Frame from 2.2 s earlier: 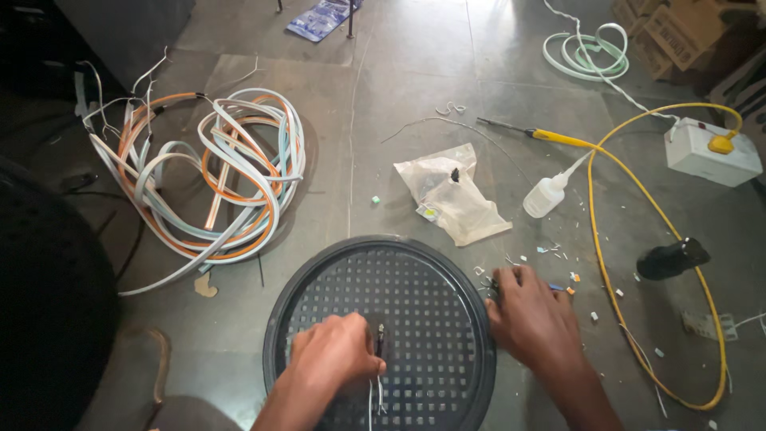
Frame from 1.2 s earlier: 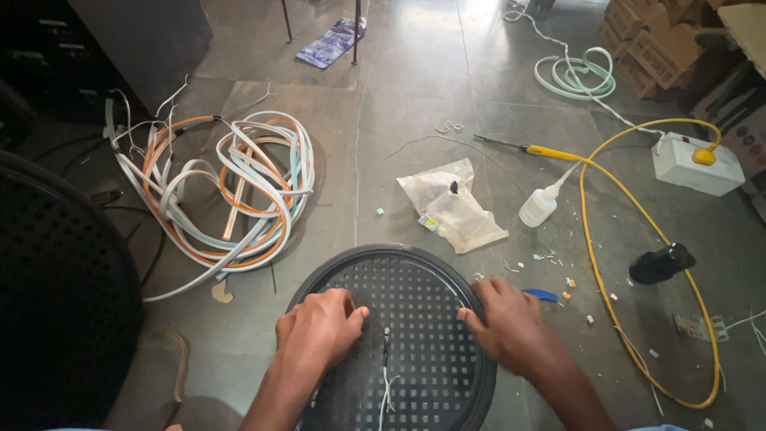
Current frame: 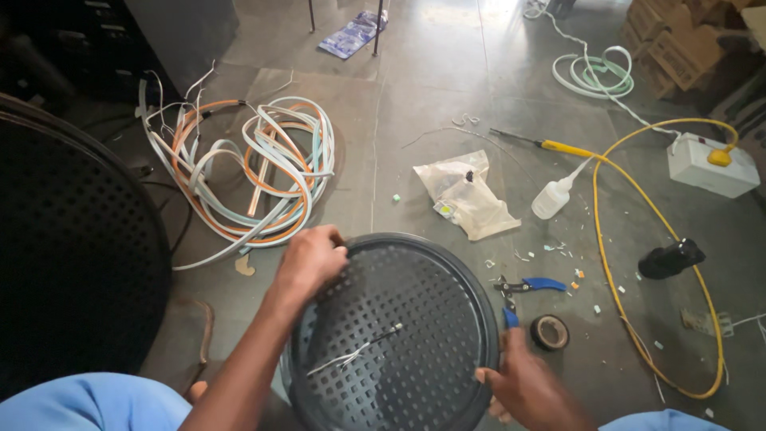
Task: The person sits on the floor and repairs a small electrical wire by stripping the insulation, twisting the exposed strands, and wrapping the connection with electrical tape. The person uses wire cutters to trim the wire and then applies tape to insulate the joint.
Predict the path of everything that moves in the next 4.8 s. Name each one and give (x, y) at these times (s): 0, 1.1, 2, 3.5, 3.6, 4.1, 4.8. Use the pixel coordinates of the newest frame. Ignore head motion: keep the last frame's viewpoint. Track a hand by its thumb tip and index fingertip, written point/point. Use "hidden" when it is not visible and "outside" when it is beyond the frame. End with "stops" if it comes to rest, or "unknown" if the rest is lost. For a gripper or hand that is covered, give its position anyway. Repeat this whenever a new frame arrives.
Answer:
round black perforated plastic stool: (390, 341) (413, 333) stops
short white wire with black connector: (357, 352) (351, 311) (358, 308) (367, 313) (369, 314) (372, 315) (374, 318)
left hand: (344, 251)/(338, 244) (368, 329)/(367, 328) (369, 328)/(368, 332) (387, 344)/(382, 340) (383, 336)/(380, 342) (395, 342)/(371, 343) (388, 345)/(382, 346)
right hand: (481, 372)/(505, 347) (407, 334)/(415, 327) (382, 352)/(381, 345) (397, 343)/(390, 342) (399, 342)/(391, 339) (404, 344)/(401, 338) (389, 347)/(397, 337)

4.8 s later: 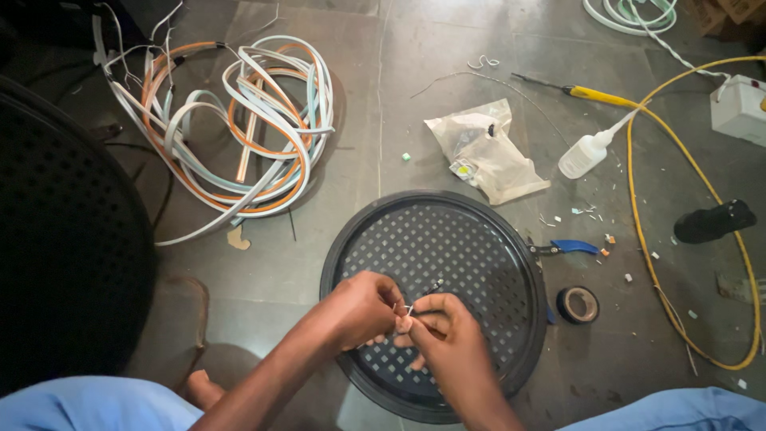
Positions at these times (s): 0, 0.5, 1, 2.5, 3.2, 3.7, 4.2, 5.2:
right hand: (408, 321)/(416, 308) (409, 328)/(413, 310) (419, 324)/(424, 316) (425, 323)/(418, 319) (421, 317)/(416, 328) (425, 314)/(418, 325) (422, 317)/(420, 332) (420, 314)/(415, 325)

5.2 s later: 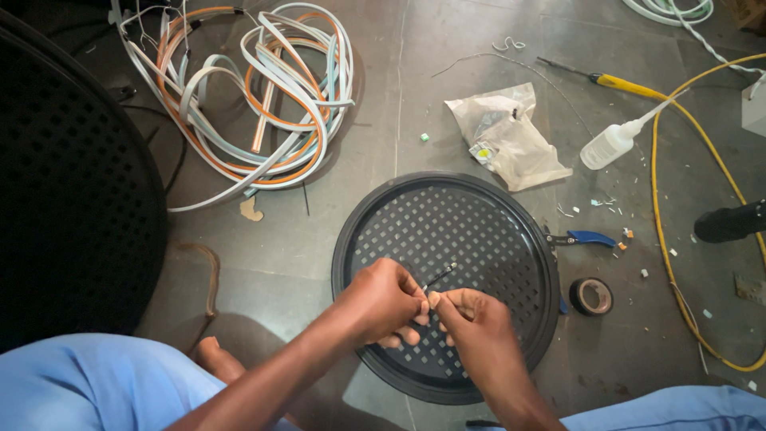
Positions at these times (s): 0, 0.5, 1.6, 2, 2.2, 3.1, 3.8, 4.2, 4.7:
left hand: (423, 302)/(422, 310) (422, 306)/(419, 305) (424, 307)/(419, 305) (424, 307)/(423, 313) (427, 300)/(428, 308) (422, 302)/(409, 287) stops
right hand: (433, 297)/(427, 309) (435, 301)/(440, 322) (451, 324)/(438, 301) (441, 326)/(439, 311) (437, 328)/(440, 317) (447, 313)/(440, 307) (436, 307)/(434, 332) (431, 336)/(431, 317) (434, 330)/(439, 305)

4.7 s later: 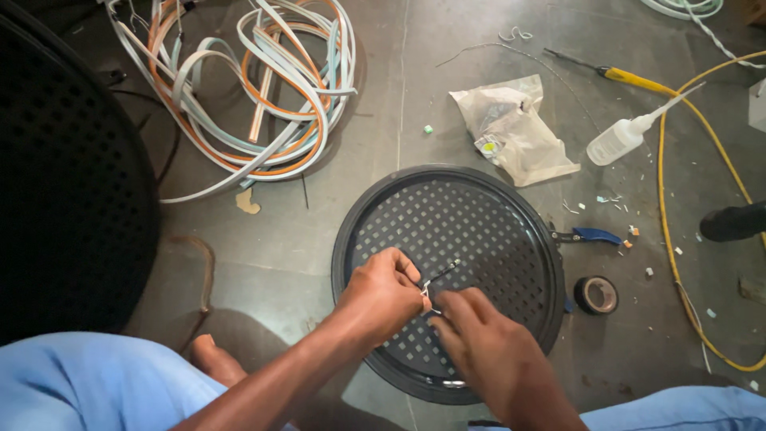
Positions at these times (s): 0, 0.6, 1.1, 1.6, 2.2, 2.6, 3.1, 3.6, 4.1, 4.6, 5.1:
left hand: (426, 300)/(413, 285) (427, 299)/(411, 287) (424, 299)/(413, 283) (402, 295)/(402, 285) (424, 290)/(422, 285) (431, 296)/(433, 293) (432, 298)/(430, 296) (429, 297)/(428, 286) (429, 292)/(429, 291) (434, 293)/(432, 291) (435, 300)/(433, 296)
right hand: (441, 329)/(445, 303) (440, 328)/(435, 311) (441, 308)/(445, 319) (433, 315)/(435, 308) (428, 296)/(430, 291) (441, 321)/(435, 296) (442, 306)/(439, 300) (442, 304)/(437, 307) (439, 313)/(443, 308) (444, 308)/(442, 305) (453, 292)/(448, 298)

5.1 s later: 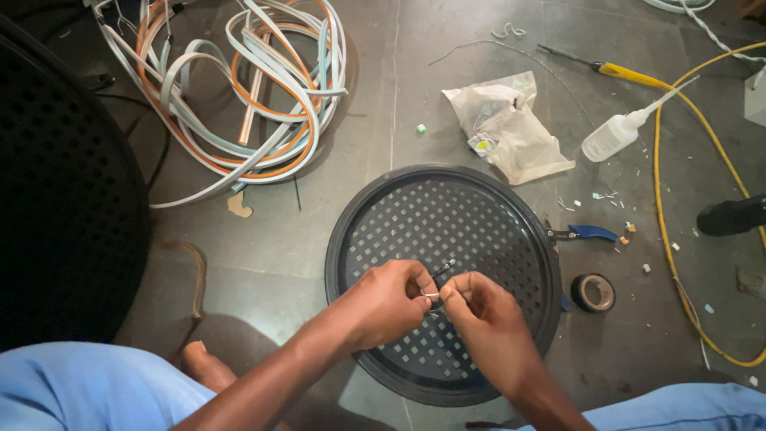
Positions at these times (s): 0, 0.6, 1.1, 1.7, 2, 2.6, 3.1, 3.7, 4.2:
left hand: (427, 301)/(425, 297) (430, 286)/(424, 290) (426, 291)/(418, 287) (407, 290)/(416, 292) (404, 295)/(414, 296) (411, 297)/(415, 297) stops
right hand: (445, 292)/(440, 298) (430, 323)/(431, 320) (429, 305)/(431, 306) (432, 305)/(430, 294) (433, 304)/(432, 309) (430, 304)/(436, 326) (434, 305)/(441, 328) (435, 303)/(431, 322) (440, 314)/(430, 293)

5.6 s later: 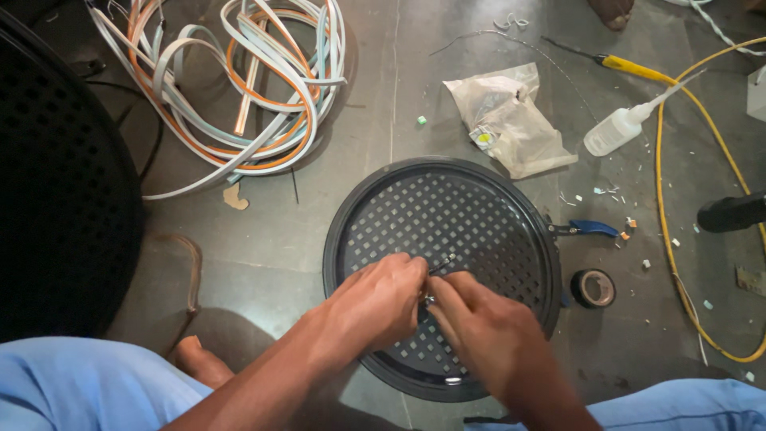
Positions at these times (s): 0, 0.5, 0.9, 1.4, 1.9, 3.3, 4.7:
short white wire with black connector: (429, 293) (425, 294) (422, 292) (426, 297) (426, 298) (421, 283) (413, 288)
left hand: (408, 296)/(411, 287) (410, 295)/(414, 286) (408, 299)/(409, 292) (406, 302)/(413, 294) (405, 304)/(416, 295) (429, 299)/(411, 278) (408, 287)/(407, 292)
right hand: (438, 316)/(434, 287) (440, 312)/(448, 288) (433, 327)/(435, 314) (439, 324)/(446, 291) (441, 303)/(442, 332) (435, 297)/(423, 301) (424, 302)/(408, 304)

